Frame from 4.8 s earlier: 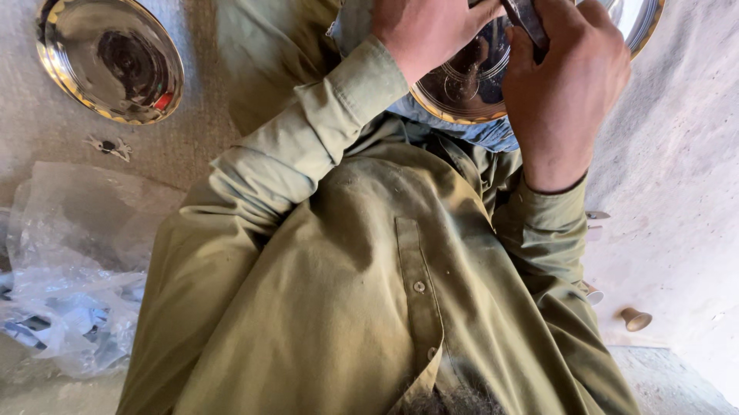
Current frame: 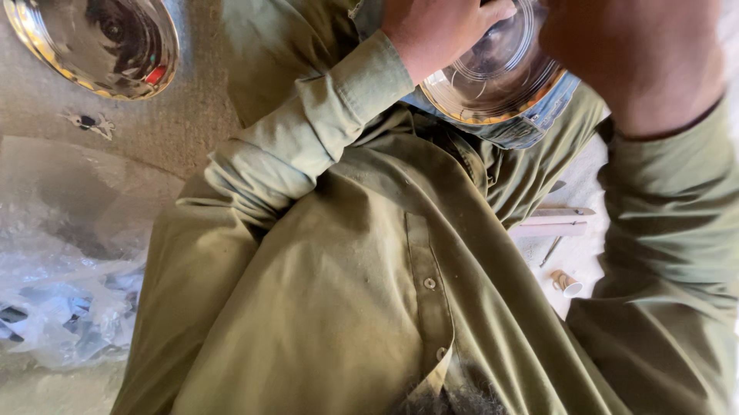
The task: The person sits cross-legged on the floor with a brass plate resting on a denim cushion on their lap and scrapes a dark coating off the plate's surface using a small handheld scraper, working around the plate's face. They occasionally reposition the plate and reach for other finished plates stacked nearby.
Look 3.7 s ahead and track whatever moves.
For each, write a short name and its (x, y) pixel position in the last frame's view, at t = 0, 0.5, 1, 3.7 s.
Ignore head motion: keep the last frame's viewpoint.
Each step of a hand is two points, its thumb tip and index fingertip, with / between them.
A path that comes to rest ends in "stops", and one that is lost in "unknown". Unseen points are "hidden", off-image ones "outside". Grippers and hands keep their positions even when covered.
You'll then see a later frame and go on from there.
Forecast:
shiny gold-rimmed metal plate: hidden (479, 39) outside outside
shiny gold-rimmed metal plate: hidden (645, 18) (645, 18) (618, 15)
right hand: (586, 12)/(580, 24) (554, 4)/(546, 15) (664, 111)/(649, 105) (662, 45)/(660, 43)

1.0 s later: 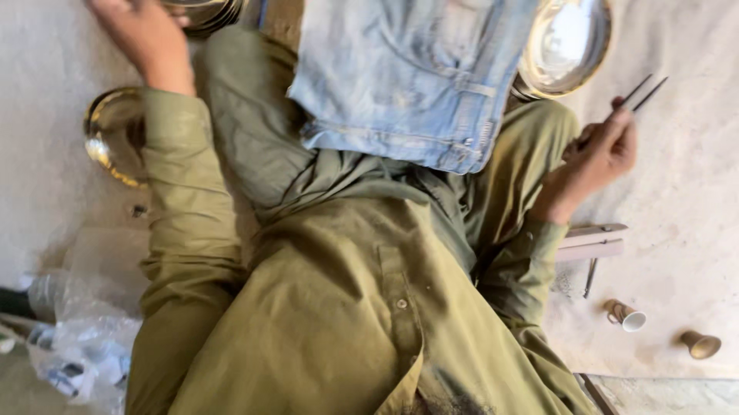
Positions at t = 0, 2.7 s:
left hand: outside (599, 360)/(613, 379)
right hand: (616, 111)/(601, 108) (615, 54)/(616, 53)

